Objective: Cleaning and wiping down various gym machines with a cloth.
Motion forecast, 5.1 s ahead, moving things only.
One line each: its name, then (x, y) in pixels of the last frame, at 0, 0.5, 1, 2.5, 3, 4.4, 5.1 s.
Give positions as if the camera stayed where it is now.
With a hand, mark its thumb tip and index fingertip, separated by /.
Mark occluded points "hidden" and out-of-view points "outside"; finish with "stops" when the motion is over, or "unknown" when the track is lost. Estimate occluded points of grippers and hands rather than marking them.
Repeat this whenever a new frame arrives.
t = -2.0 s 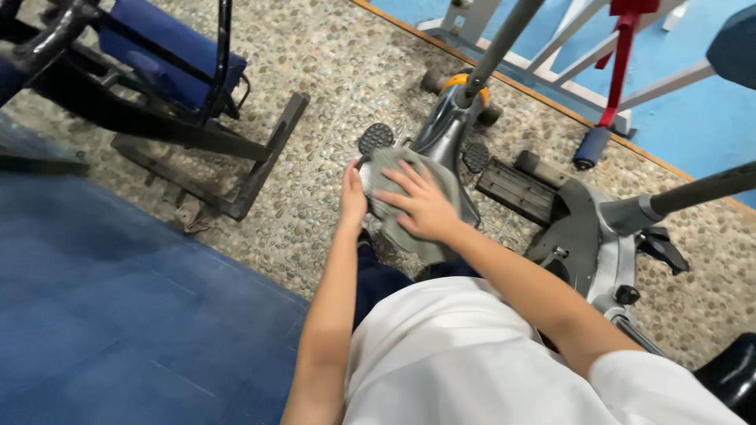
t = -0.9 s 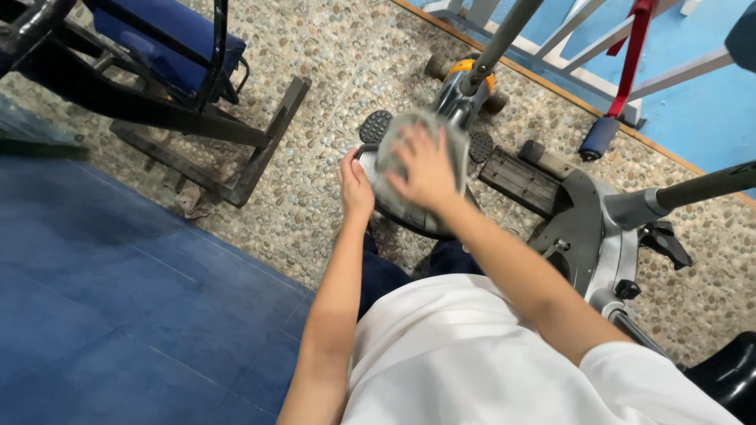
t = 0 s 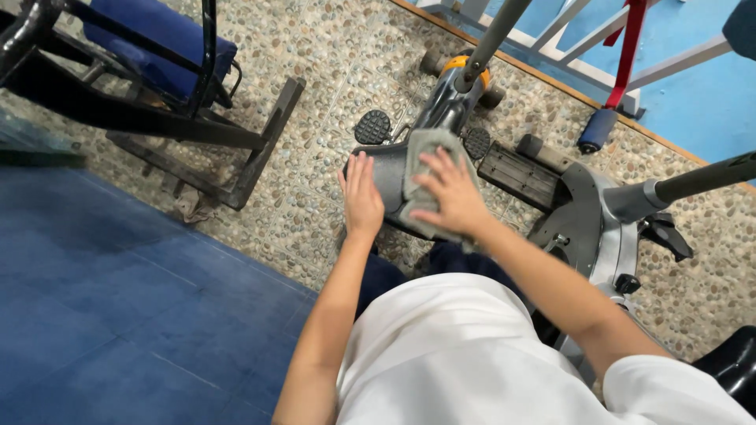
grey-green cleaning cloth: (438, 183) (413, 181) (435, 128) (425, 184) (469, 129) (471, 199) (485, 191)
left hand: (372, 180)/(372, 158) (327, 188)/(331, 170) (386, 185)/(382, 163) (370, 160)/(374, 145) (359, 176)/(363, 164) (417, 216)/(415, 212) (420, 219)/(426, 211)
right hand: (407, 216)/(414, 178) (370, 215)/(369, 181) (394, 161)/(404, 133) (385, 215)/(390, 183) (434, 167)/(440, 140) (485, 246)/(454, 230) (503, 238)/(473, 219)

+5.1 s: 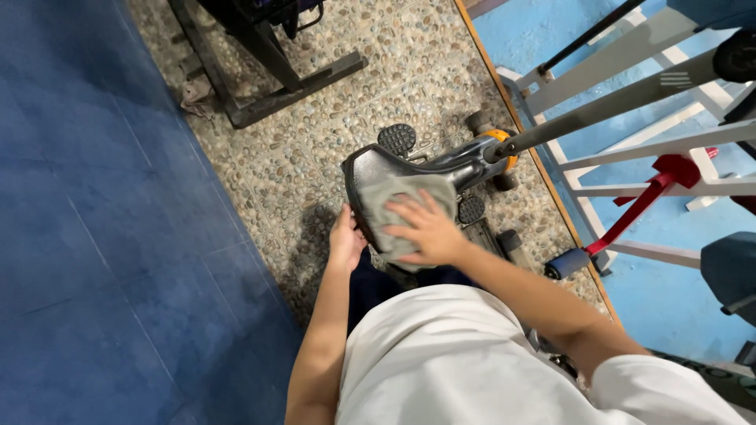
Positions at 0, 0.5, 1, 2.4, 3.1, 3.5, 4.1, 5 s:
grey-green cleaning cloth: (409, 215) (404, 208) (443, 179) (703, 206) outside outside outside outside
left hand: (344, 204)/(354, 204) (341, 178)/(339, 168) (378, 179)/(369, 159) (640, 193)/(651, 167) outside outside outside outside
right hand: (394, 263)/(383, 230) (378, 258)/(373, 222) (398, 195)/(411, 167) (661, 217)/outside outside outside outside outside

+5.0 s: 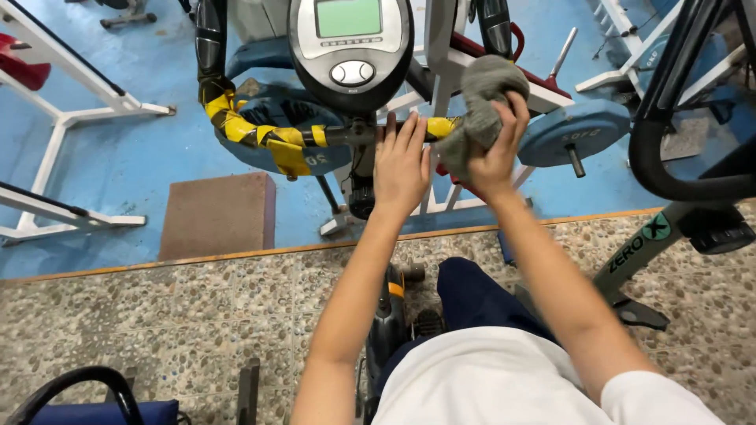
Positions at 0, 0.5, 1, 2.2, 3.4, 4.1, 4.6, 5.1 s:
grey-green cleaning cloth: (482, 109) (500, 86) (487, 64) (482, 15) (471, 12) (465, 1) outside outside
left hand: (431, 148)/(425, 118) (429, 155)/(428, 121) (457, 134)/(447, 112) (478, 118)/(462, 114) (480, 82)/(451, 44) (479, 82)/(452, 42) (483, 90)/(461, 54) (480, 90)/(465, 61)
right hand: (476, 128)/(490, 102) (491, 66)/(544, 41) (476, 30)/(502, 7) (456, 21)/outside (449, 10)/outside outside outside outside

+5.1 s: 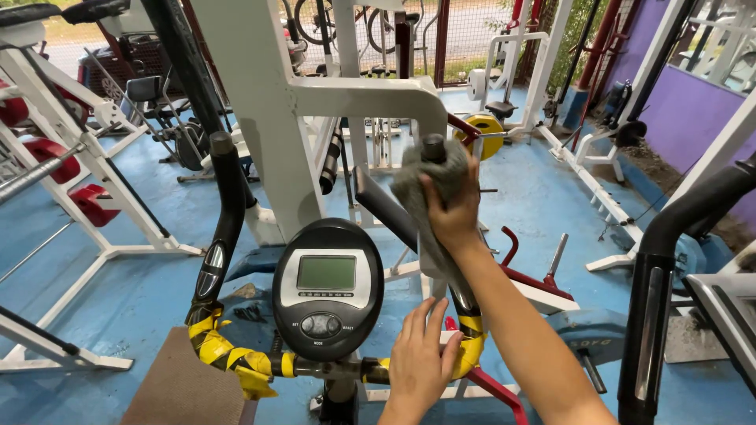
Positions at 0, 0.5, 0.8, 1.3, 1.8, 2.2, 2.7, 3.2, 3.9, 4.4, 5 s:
grey-green cleaning cloth: (430, 198) (437, 186) (436, 183) (439, 228) (439, 233) (462, 310) (462, 318) (451, 290) (448, 368) (412, 413) outside
left hand: (458, 334)/(443, 302) (462, 340)/(448, 309) (458, 333)/(449, 306) (447, 336)/(446, 307) (440, 335)/(431, 300) (436, 328)/(424, 295) (443, 334)/(426, 299) (443, 335)/(425, 298) (385, 415)/(385, 386) outside outside
right hand: (420, 178)/(446, 148) (413, 148)/(432, 128) (426, 157)/(430, 136) (426, 207)/(467, 174) (420, 204)/(464, 167) (438, 288)/(473, 240) (453, 320)/(464, 276) (443, 268)/(435, 241) (425, 390)/(403, 372) (382, 424)/(360, 400) outside

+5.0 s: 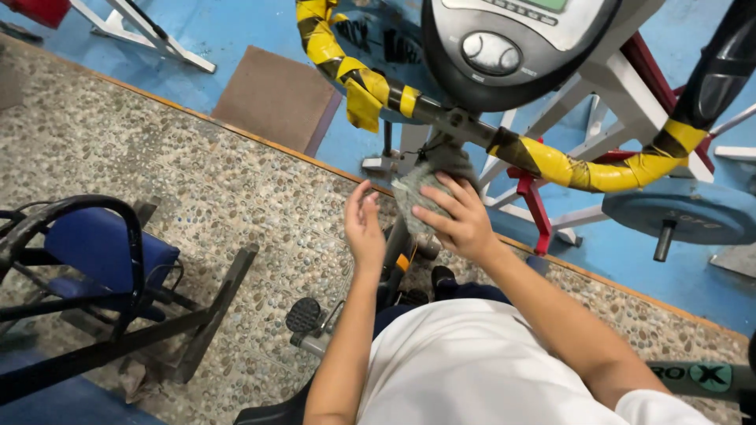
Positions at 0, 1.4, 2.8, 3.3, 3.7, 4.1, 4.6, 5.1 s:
grey-green cleaning cloth: (430, 198) (430, 189) (619, 61) (453, 174) (420, 197) (400, 210) stops
left hand: (367, 200)/(367, 183) (378, 206)/(373, 186) (564, 114)/(549, 46) (512, 149)/(524, 104) (415, 224)/(413, 194) (340, 264)/(327, 239) (312, 251)/(302, 239) (333, 249)/(324, 243)
right hand: (435, 220)/(411, 209) (383, 194)/(371, 183) outside (607, 67)/(606, 52) (450, 205)/(445, 196) (370, 249)/(362, 243) (336, 236)/(330, 231) (356, 222)/(357, 221)

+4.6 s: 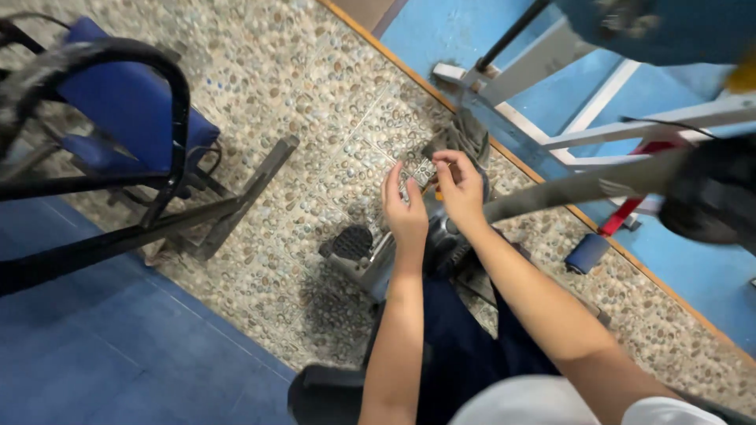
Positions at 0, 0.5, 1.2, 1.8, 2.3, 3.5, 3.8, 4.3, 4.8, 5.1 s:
grey-green cleaning cloth: (465, 135) (465, 135) (450, 127) (453, 132) (454, 126) (401, 97) (476, 111) outside (498, 174) (576, 165)
left hand: (411, 179)/(401, 160) (393, 165)/(384, 155) (414, 152)/(408, 147) (414, 155)/(411, 148) (414, 157)/(409, 151) (389, 134)/(374, 106) (426, 140)/(419, 117) (377, 109)/(404, 42) (486, 121)/(471, 74) (499, 130)/(507, 101)
right hand: (441, 165)/(435, 157) (429, 140)/(429, 138) (436, 143)/(442, 137) (439, 148)/(443, 141) (437, 142)/(440, 137) (464, 104)/(454, 74) (576, 80)/(593, 53) (604, 64)/(633, 51) (541, 111)/(543, 98) (561, 99)/(562, 89)

